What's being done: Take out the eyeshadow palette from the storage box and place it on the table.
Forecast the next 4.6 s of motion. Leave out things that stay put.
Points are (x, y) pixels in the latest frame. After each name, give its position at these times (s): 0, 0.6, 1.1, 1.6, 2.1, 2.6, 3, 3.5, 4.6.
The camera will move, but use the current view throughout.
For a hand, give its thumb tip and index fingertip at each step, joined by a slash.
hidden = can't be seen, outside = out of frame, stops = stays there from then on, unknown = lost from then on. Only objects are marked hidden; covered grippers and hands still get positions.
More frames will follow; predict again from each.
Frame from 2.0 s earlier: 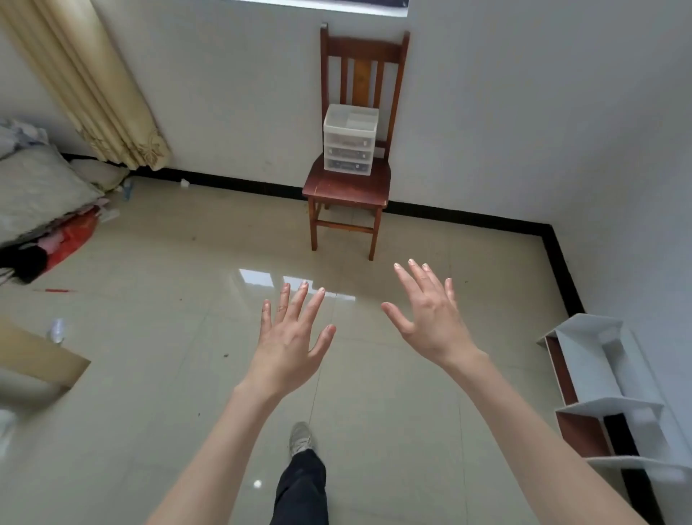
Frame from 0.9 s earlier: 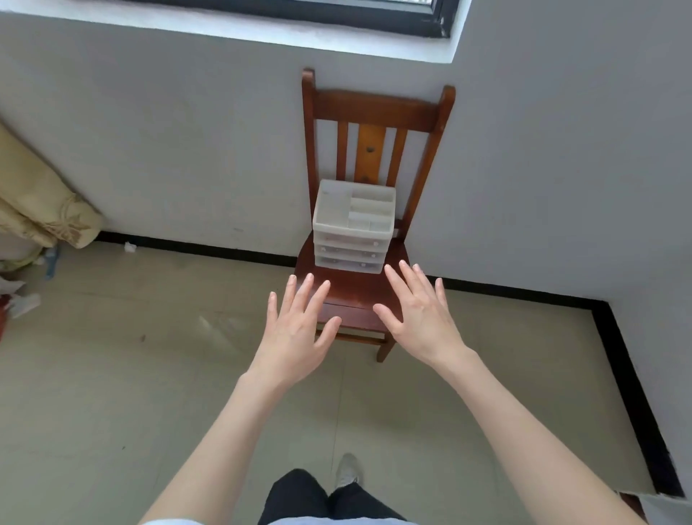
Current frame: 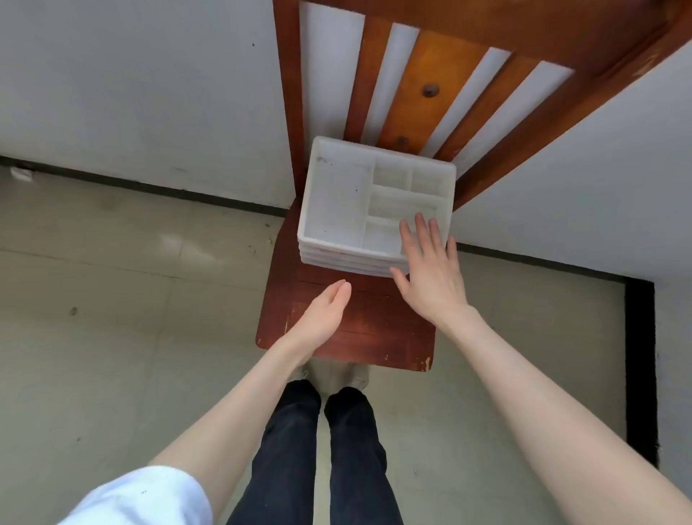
clear plastic middle drawer: (351, 261) (352, 264) (351, 292) (352, 297) (352, 297) (352, 297) (352, 297) (352, 297) (363, 274)
clear false eyelash box: hidden hidden (361, 286) (361, 286) (368, 290) (414, 327) (455, 309) (437, 314) (459, 288)
tan four-pan makeup palette: hidden hidden (328, 268) (328, 268) (328, 268) (350, 273) (352, 272) (361, 292) (285, 269)
left hand: (348, 281)/(344, 275) (331, 255)/(355, 261) (318, 309)/(346, 309) (320, 318)/(330, 319) (352, 299)/(344, 288) (341, 286)/(331, 260) (349, 285)/(331, 261) (357, 287)/(338, 277) (279, 281)/(295, 271)
right hand: (394, 263)/(406, 217) (402, 253)/(403, 215) (401, 253)/(405, 215) (408, 274)/(410, 246) (387, 293)/(388, 297) (440, 328)/(431, 320) (474, 328)/(469, 316) (452, 337)/(448, 326) (444, 314)/(424, 306)

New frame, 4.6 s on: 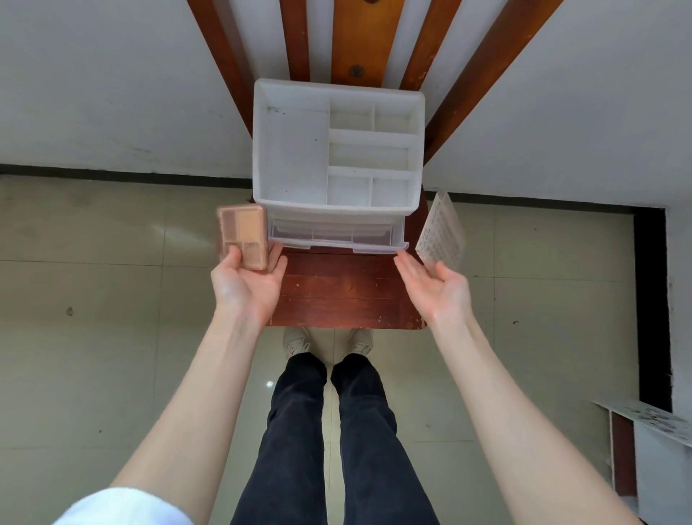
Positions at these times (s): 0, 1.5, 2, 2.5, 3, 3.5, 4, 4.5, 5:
clear plastic middle drawer: (335, 233) (487, 492) hidden hidden hidden hidden hidden hidden hidden
clear false eyelash box: (441, 235) outside outside outside outside outside outside hidden hidden
tan four-pan makeup palette: (243, 236) outside hidden hidden hidden hidden hidden hidden hidden
left hand: (240, 251)/(259, 239) outside outside outside unknown
right hand: (427, 265)/(407, 260) outside outside unknown

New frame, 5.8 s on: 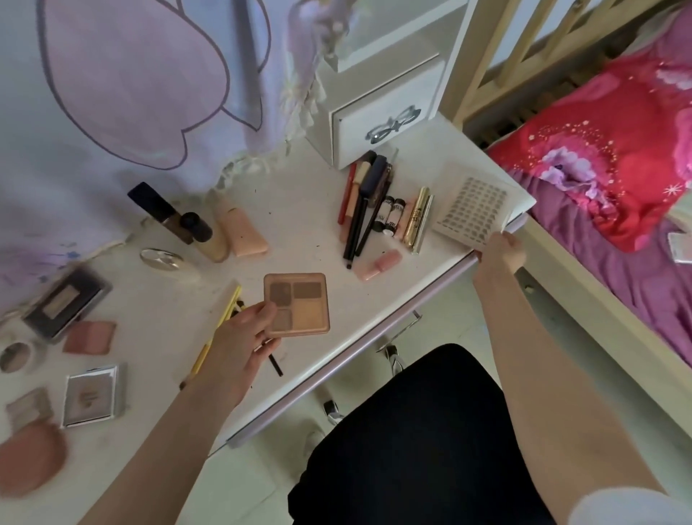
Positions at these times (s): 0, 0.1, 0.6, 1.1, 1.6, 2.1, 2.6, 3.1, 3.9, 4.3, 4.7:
tan four-pan makeup palette: (296, 304) (298, 303) (266, 337) (142, 459) (71, 487) (34, 504) outside hidden hidden hidden hidden
left hand: (271, 304)/(275, 300) (272, 305)/(277, 301) (253, 343)/(260, 337) (138, 452)/(156, 443) outside/(9, 516) outside/(26, 507) outside unknown
right hand: (495, 240)/(493, 232) (494, 243)/(492, 231) (424, 277)/(422, 267) (200, 435)/(204, 425) (123, 479)/(129, 460) (82, 479)/(114, 442) outside unknown

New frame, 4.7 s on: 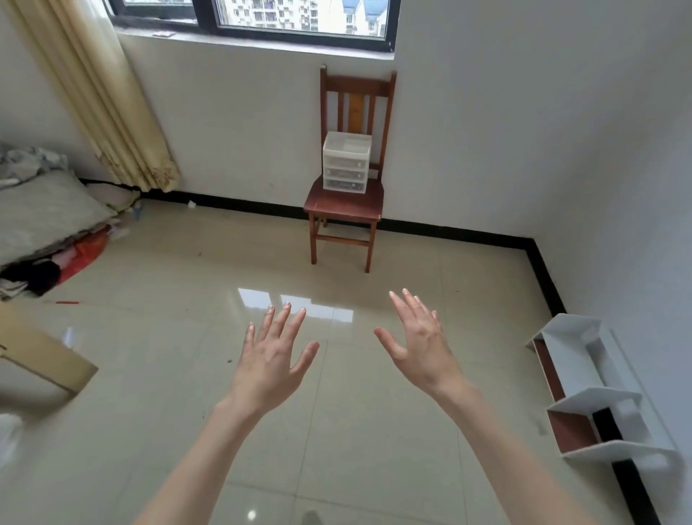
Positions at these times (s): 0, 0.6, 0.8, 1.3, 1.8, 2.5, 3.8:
left hand: (312, 340)/(300, 302) (328, 181)/(320, 164) (330, 161)/(322, 148) (322, 133)/(319, 126) (334, 144)/(332, 144) (334, 166)/(343, 171) (330, 181)/(339, 189)
right hand: (376, 326)/(391, 287) (357, 174)/(367, 156) (358, 155)/(366, 140) (344, 130)/(352, 122) (352, 136)/(358, 132) (356, 157)/(358, 148) (357, 156)/(356, 144)

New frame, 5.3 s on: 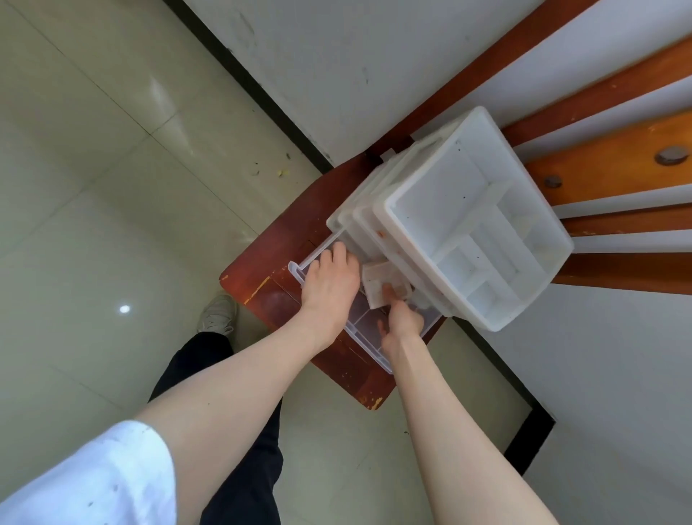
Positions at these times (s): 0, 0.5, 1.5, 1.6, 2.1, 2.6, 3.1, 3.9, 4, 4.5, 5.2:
clear plastic bottom drawer: (362, 303) (362, 303) (370, 305) (373, 304) (404, 278) (422, 286) (422, 286) hidden hidden hidden hidden
small pink palette with lettered lid: hidden (320, 271) (284, 285) (285, 285) (331, 238) (328, 267) (517, 426) hidden hidden hidden hidden
white eyeshadow palette: (384, 283) (379, 316) (416, 371) (412, 371) (452, 339) (443, 351) outside hidden hidden hidden hidden
clear nine-pan brown eyeshadow palette: (398, 303) (398, 303) (303, 248) (303, 248) (329, 200) (328, 225) (503, 369) outside outside hidden hidden
left hand: (331, 281)/(347, 256) (309, 262)/(308, 250) (282, 259)/(300, 256) (281, 257)/(301, 254) (318, 220)/(336, 216) (319, 239)/(341, 239) (569, 400)/(540, 393) unknown
right hand: (381, 286)/(387, 296) (375, 324)/(376, 310) (397, 380)/(370, 368) (397, 382)/(370, 367) (432, 348)/(416, 321) (433, 359)/(414, 335) outside unknown

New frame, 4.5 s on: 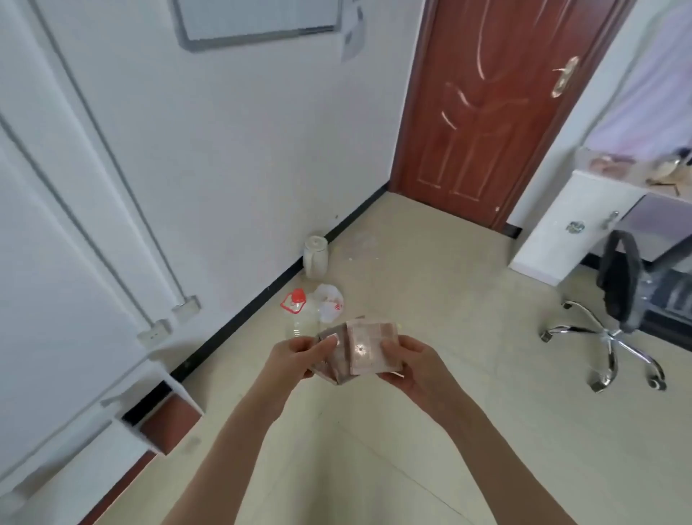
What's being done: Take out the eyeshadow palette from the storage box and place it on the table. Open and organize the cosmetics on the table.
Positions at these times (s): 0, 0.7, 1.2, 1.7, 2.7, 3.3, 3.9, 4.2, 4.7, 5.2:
small pink palette with lettered lid: (322, 363) (512, 231) (556, 200) (607, 172) (613, 160) (585, 161) stops
white eyeshadow palette: (373, 347) (560, 232) (621, 202) (662, 171) (655, 159) (637, 164) (629, 161) (629, 162) (629, 162) hidden
clear nine-pan brown eyeshadow palette: (336, 352) (535, 231) (601, 200) (646, 169) (643, 159) (627, 164) (622, 161) (624, 154) hidden hidden
left hand: (341, 343)/(334, 355) (514, 223)/(514, 229) (555, 194)/(552, 198) (607, 166)/(603, 170) (611, 157)/(611, 158) (585, 156)/(581, 160) (590, 155)/(584, 159) (616, 141)/(613, 140) (653, 130)/(651, 129) (670, 139)/(655, 140)
right hand: (381, 343)/(372, 342) (562, 238)/(552, 237) (617, 211)/(616, 205) (660, 178)/(654, 176) (651, 167)/(651, 165) (636, 169)/(633, 175) (633, 165)/(633, 174) (648, 150)/(656, 152) (674, 137)/(683, 133) (690, 137)/(688, 130)

